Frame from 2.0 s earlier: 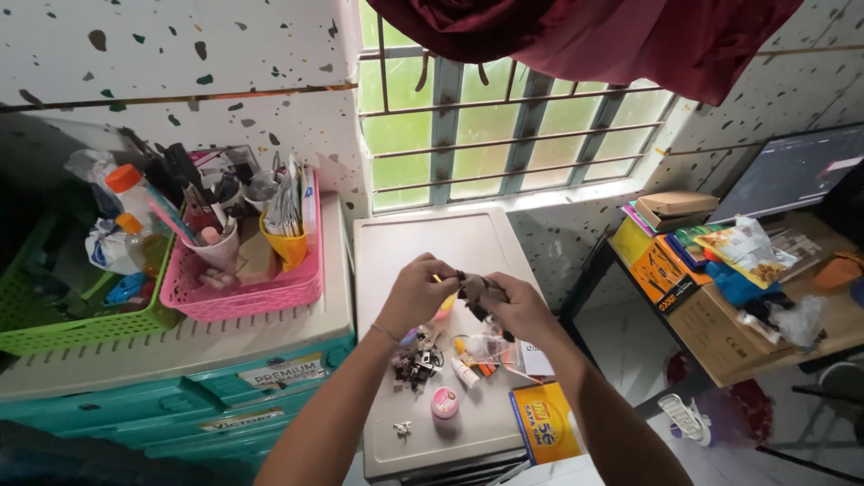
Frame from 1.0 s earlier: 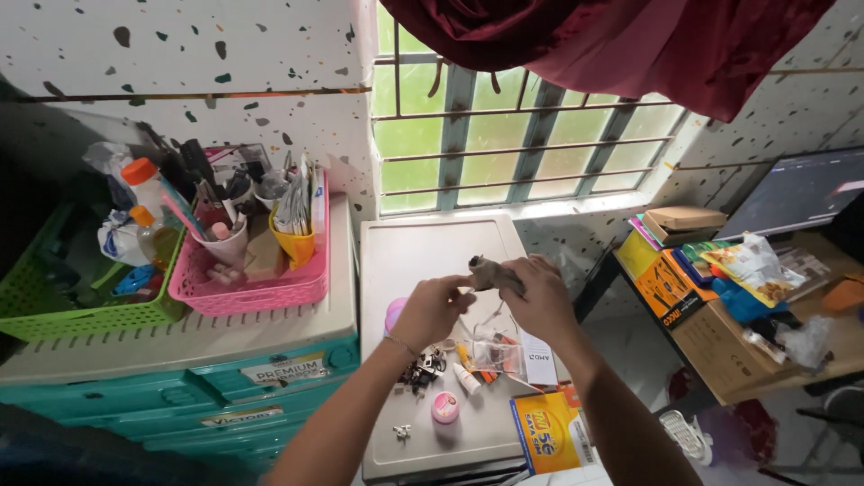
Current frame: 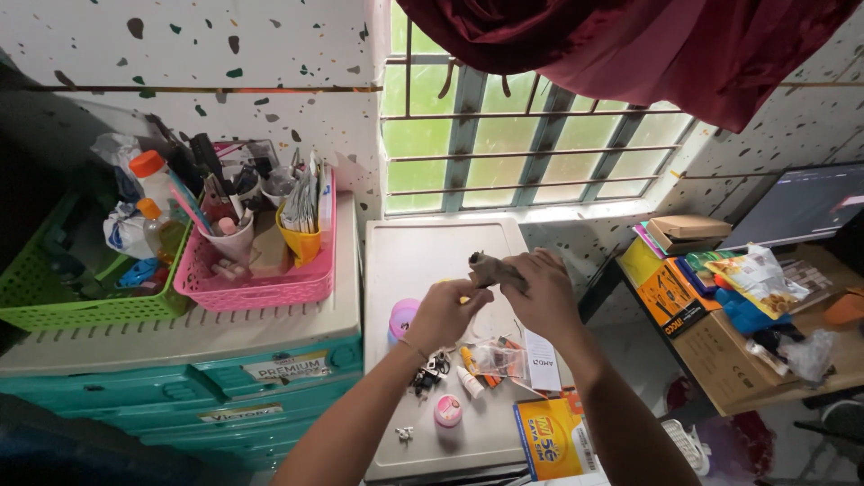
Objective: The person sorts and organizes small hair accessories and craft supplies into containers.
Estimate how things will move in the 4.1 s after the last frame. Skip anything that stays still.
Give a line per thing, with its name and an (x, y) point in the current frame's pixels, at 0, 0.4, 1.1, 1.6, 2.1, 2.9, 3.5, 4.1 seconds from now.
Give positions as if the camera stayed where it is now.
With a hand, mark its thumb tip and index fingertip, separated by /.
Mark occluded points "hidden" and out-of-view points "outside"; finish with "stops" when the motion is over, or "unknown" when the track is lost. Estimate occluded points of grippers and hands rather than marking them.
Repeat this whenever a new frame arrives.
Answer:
brown and black patterned cloth: (495, 271) (528, 276) (486, 279) (495, 314) (498, 326) (501, 321) (485, 335) (487, 338)
thin white ribbon: (409, 257) (401, 260) (449, 249) (460, 259) hidden hidden hidden (465, 304)
left hand: (489, 300)/(487, 293) (399, 253)/(409, 261) (464, 256)/(480, 250) (473, 272)/(470, 274) (486, 320)/(482, 300) (462, 295)/(465, 274) (471, 292)/(464, 261) (467, 297)/(468, 271)
right hand: (506, 283)/(506, 265) (533, 285)/(534, 271) (502, 279)/(484, 263) (519, 278)/(494, 277) (496, 289)/(482, 290) (514, 284)/(494, 290) (498, 295)/(474, 294) (474, 318)/(465, 317)

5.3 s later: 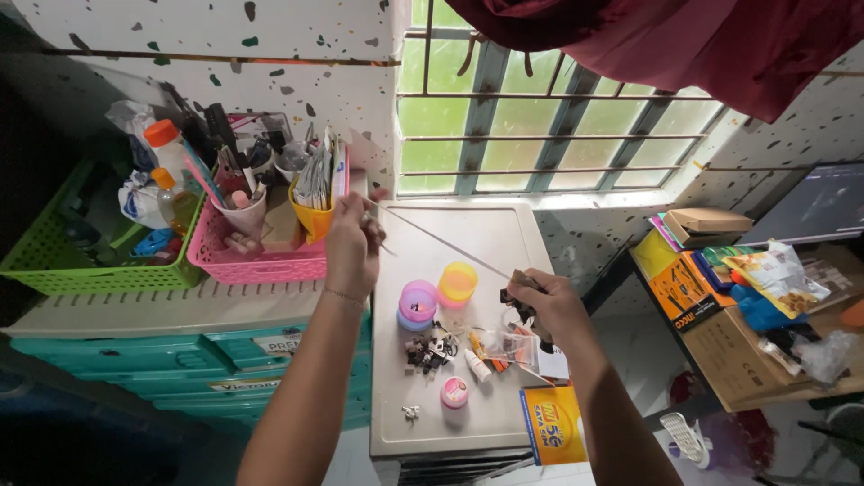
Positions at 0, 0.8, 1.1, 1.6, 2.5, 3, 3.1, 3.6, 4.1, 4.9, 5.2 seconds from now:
brown and black patterned cloth: (521, 292) (514, 292) (503, 284) (527, 282) (511, 286) (500, 286) (499, 287) (502, 287) (499, 289) (495, 297) (507, 303)
thin white ribbon: (425, 231) (412, 234) (468, 265) (419, 223) (423, 239) (424, 249) (424, 251) (425, 261) (458, 260) (437, 254) (387, 261)
left hand: (355, 196)/(363, 201) (333, 193)/(359, 194) (485, 273)/(473, 255) (335, 188)/(353, 198) (366, 214)/(370, 215) (482, 289)/(465, 299) (468, 279)/(454, 293) (385, 223)/(393, 240) (442, 253)/(443, 262) (414, 233)/(415, 258) (381, 234)/(375, 252)
right hand: (510, 288)/(508, 290) (501, 286)/(501, 291) (491, 283)/(491, 289) (517, 274)/(518, 273) (500, 284)/(503, 286) (489, 284)/(489, 285) (491, 286)/(491, 287) (492, 287)/(495, 287) (488, 289)/(491, 290) (483, 299)/(487, 302) (498, 300)/(499, 304)

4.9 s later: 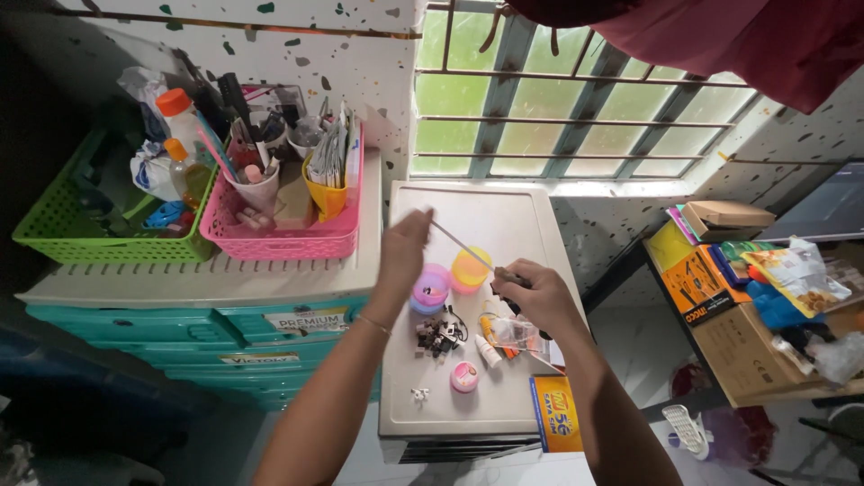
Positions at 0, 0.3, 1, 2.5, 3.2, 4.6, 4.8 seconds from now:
brown and black patterned cloth: (508, 283) (519, 289) (526, 287) (492, 297) (504, 296) (522, 262) (522, 262)
thin white ribbon: (451, 236) (399, 240) (434, 255) (520, 290) (490, 264) (449, 311) (453, 312)
left hand: (429, 213)/(429, 239) (395, 212)/(388, 230) (421, 230)/(424, 244) (456, 276)/(458, 246) (466, 269)/(465, 264) (458, 320)/(461, 289) (458, 317)/(463, 297)
right hand: (495, 284)/(499, 288) (510, 287)/(511, 291) (539, 278)/(533, 261) (511, 289)/(491, 269) (517, 282)/(498, 273) (462, 313)/(458, 304) (468, 304)/(460, 301)

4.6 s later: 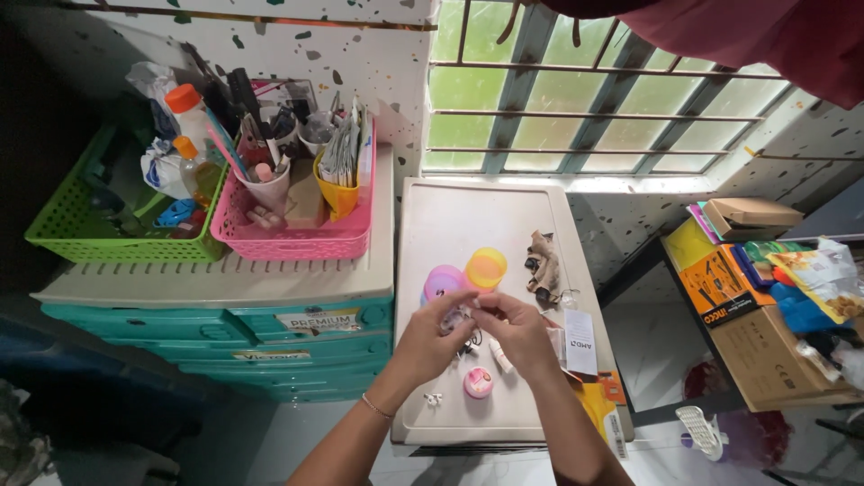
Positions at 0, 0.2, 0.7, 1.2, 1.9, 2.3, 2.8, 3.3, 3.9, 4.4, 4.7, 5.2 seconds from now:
thin white ribbon: (462, 313) (465, 314) (471, 315) (472, 305) (448, 323) (468, 316) (459, 298) (488, 279) (481, 249) (436, 236) (475, 273) (465, 260)
left hand: (471, 324)/(474, 292) (471, 321)/(476, 299) (467, 322)/(473, 316) (455, 320)/(462, 317) (462, 330)/(469, 317) (456, 320)/(457, 315) (430, 290)/(432, 279) (479, 278)/(498, 258) (494, 196)/(505, 186) (350, 198)/(352, 190) (431, 270)/(429, 223) (447, 264)/(457, 263)
right hand: (474, 315)/(470, 305) (481, 306)/(472, 302) (490, 304)/(487, 302) (521, 288)/(522, 285) (464, 332)/(460, 295) (485, 316)/(482, 306) (519, 305)/(512, 297) (502, 283)/(486, 273) (480, 280)/(467, 265) (529, 261)/(522, 255) (494, 266)/(483, 256) (495, 272)/(490, 261)

